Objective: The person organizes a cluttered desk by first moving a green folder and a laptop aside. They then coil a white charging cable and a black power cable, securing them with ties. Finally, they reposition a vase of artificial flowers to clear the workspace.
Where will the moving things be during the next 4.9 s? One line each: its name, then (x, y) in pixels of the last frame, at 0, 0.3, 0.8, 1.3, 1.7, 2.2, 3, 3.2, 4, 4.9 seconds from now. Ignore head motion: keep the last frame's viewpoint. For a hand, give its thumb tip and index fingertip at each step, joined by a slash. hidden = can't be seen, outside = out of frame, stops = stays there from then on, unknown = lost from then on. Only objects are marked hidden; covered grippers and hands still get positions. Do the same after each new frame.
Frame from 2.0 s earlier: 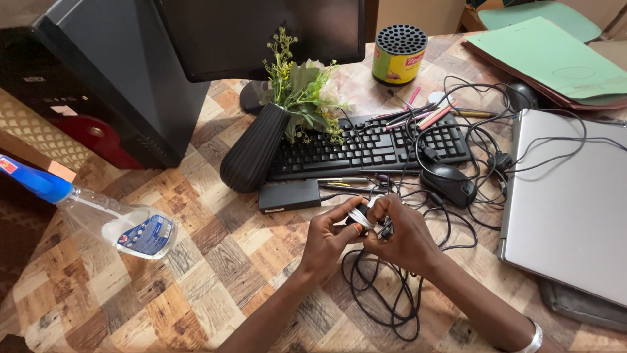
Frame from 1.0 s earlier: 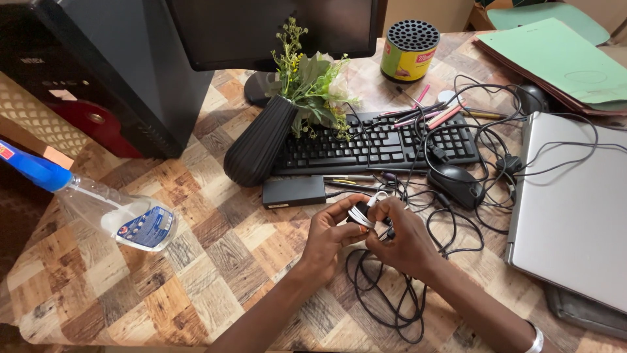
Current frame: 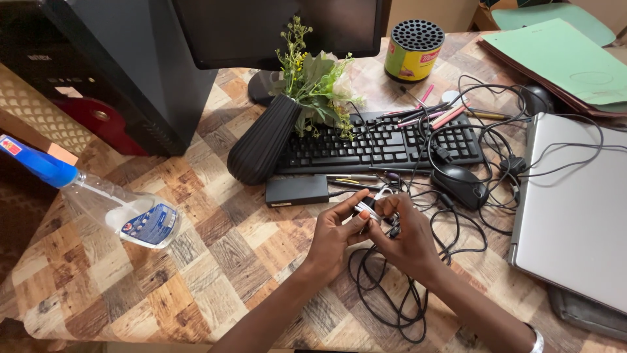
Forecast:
left hand: (367, 215)/(367, 192) (368, 216)/(367, 192) (363, 213)/(365, 195) (369, 216)/(369, 197) (367, 214)/(370, 198) (374, 219)/(375, 199) (371, 216)/(376, 201) (372, 219)/(377, 202) (374, 220)/(378, 202) (345, 197)/(360, 184)
right hand: (371, 223)/(387, 211) (372, 225)/(389, 213) (373, 230)/(387, 214) (373, 230)/(384, 213) (374, 227)/(386, 212) (372, 221)/(386, 211) (373, 220)/(385, 216) (373, 221)/(385, 215) (377, 217)/(388, 213) (381, 217)/(387, 194)

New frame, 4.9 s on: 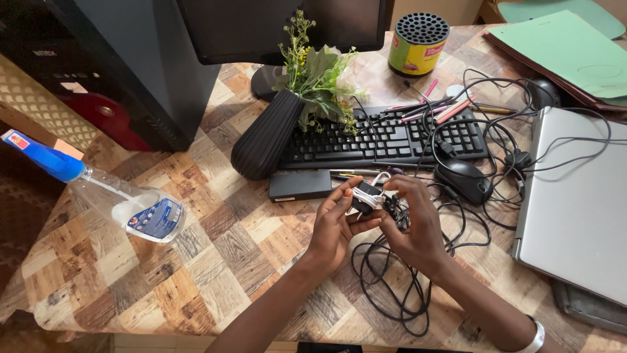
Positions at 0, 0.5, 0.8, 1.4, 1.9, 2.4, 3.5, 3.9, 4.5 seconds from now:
black charger wrapped in white cable: (366, 197) (365, 197) (367, 198) (343, 185) (273, 177) (207, 189) (224, 185) (214, 198) (214, 198)
black vase of artificial flowers: (276, 124) (276, 124) (276, 124) (276, 124) (276, 124) (276, 124) (272, 125) (268, 124) (264, 160)
left hand: (347, 191)/(361, 179) (355, 195)/(359, 177) (355, 197)/(365, 180) (347, 205)/(338, 163) (282, 191)/(262, 156) (225, 192)/(200, 175) (236, 191)/(209, 178) (239, 192)/(198, 169) (287, 223)/(247, 162)
right hand: (382, 212)/(389, 188) (383, 207)/(387, 192) (380, 206)/(381, 187) (348, 204)/(352, 168) (283, 190)/(281, 162) (280, 146)/(295, 129) (249, 152)/(268, 120) (251, 156)/(267, 120) (252, 200)/(266, 145)

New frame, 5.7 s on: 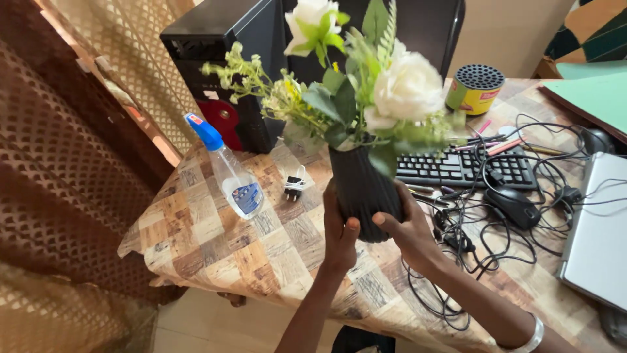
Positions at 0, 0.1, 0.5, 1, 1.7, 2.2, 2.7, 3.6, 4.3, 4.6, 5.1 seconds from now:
black vase of artificial flowers: (360, 172) (364, 171) (377, 163) (358, 178) (358, 167) (356, 177) (354, 179) (282, 179) (136, 210) (140, 207) (144, 190)
left hand: (352, 222)/(342, 174) (342, 205)/(325, 155) (367, 225)/(350, 183) (364, 198)/(350, 172) (354, 195)/(357, 178) (350, 199)/(352, 179) (343, 199)/(348, 178) (296, 208)/(274, 177) (171, 233)/(145, 213) (172, 221)/(141, 203) (175, 201)/(146, 189)
right hand: (376, 217)/(380, 181) (380, 217)/(379, 182) (390, 206)/(386, 180) (373, 227)/(391, 193) (359, 258)/(356, 241) (469, 144)/(482, 126) (512, 165)/(513, 155) (322, 224)/(318, 178) (184, 264)/(192, 201) (179, 246)/(178, 195) (176, 224)/(173, 180)

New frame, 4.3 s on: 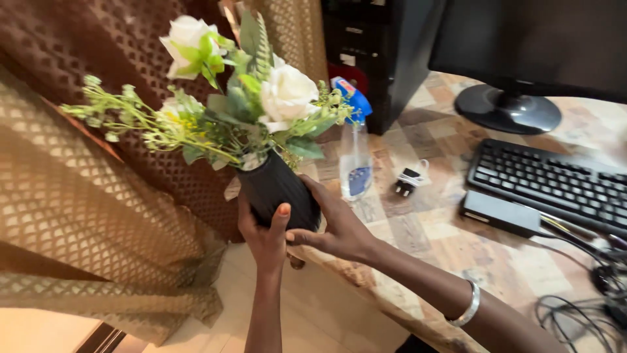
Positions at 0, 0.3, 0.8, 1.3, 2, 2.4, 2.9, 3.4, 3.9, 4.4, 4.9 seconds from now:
black charger wrapped in white cable: (409, 180) (409, 180) (409, 180) (409, 180) (409, 180) (409, 180) (415, 154) (407, 162) (400, 170) stops
black vase of artificial flowers: (268, 176) (256, 169) (253, 152) (257, 150) (312, 149) stops
left hand: (285, 205)/(257, 177) (276, 190)/(247, 163) (274, 167)/(246, 148) (277, 171)/(251, 152) (372, 199)/(365, 188) (463, 203)/(460, 191) (415, 183)/(423, 151) (398, 176)/(407, 155) (496, 207)/(510, 197) (603, 258)/(599, 248) (589, 254)/(587, 249)
right hand: (290, 240)/(302, 175) (275, 215)/(281, 163) (269, 191)/(274, 146) (277, 195)/(287, 153) (370, 225)/(363, 202) (517, 219)/(515, 211) outside/(623, 239) (625, 267)/(619, 261) outside (626, 260)/(622, 243) (611, 272)/(604, 253)

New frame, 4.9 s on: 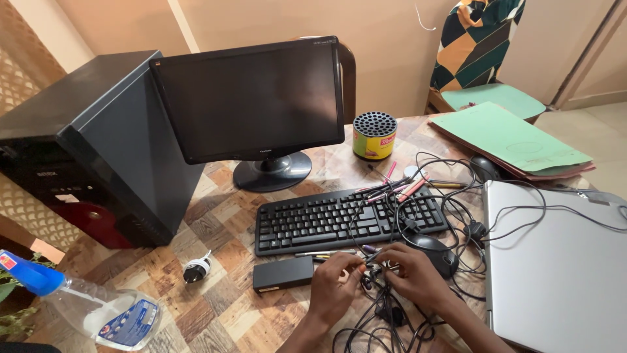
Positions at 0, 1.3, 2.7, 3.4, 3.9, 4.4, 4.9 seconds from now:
thick black power cable: (401, 227) (401, 227) (401, 227) (407, 237) (395, 259) (398, 266) (390, 272)
left hand: (365, 267)/(363, 263) (355, 264)/(359, 260) (358, 270)/(357, 267) (352, 265)/(353, 253) (358, 267)/(363, 256) (366, 280)/(371, 276) (376, 288)/(387, 278)
right hand: (385, 272)/(375, 259) (378, 274)/(380, 270) (423, 247)/(426, 242) (408, 249)/(409, 243) (390, 323)/(382, 316) (390, 328)/(371, 317) (376, 338)/(372, 332)

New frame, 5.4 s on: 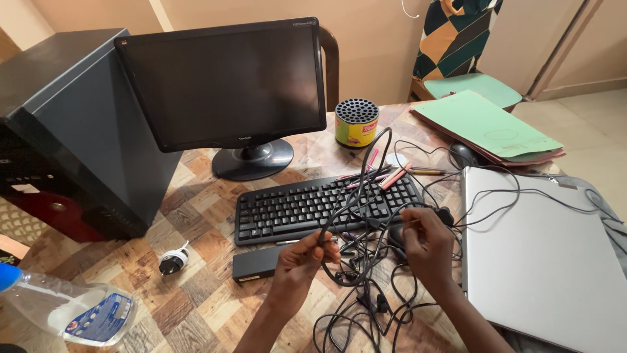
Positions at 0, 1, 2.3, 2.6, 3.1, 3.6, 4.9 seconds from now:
thick black power cable: (338, 214) (375, 272) (391, 261) (388, 266) (387, 294) (407, 281) (345, 272)
left hand: (320, 252)/(331, 238) (327, 281)/(343, 284) (260, 238)/(265, 234) (237, 234)/(239, 227) (307, 242)/(316, 242) (357, 277)/(357, 250) (328, 262)/(320, 250)
right hand: (410, 224)/(403, 216) (372, 250)/(377, 232) (484, 206)/(490, 195) (470, 206)/(473, 194) (438, 205)/(433, 196) (378, 257)/(374, 247) (356, 328)/(336, 268)

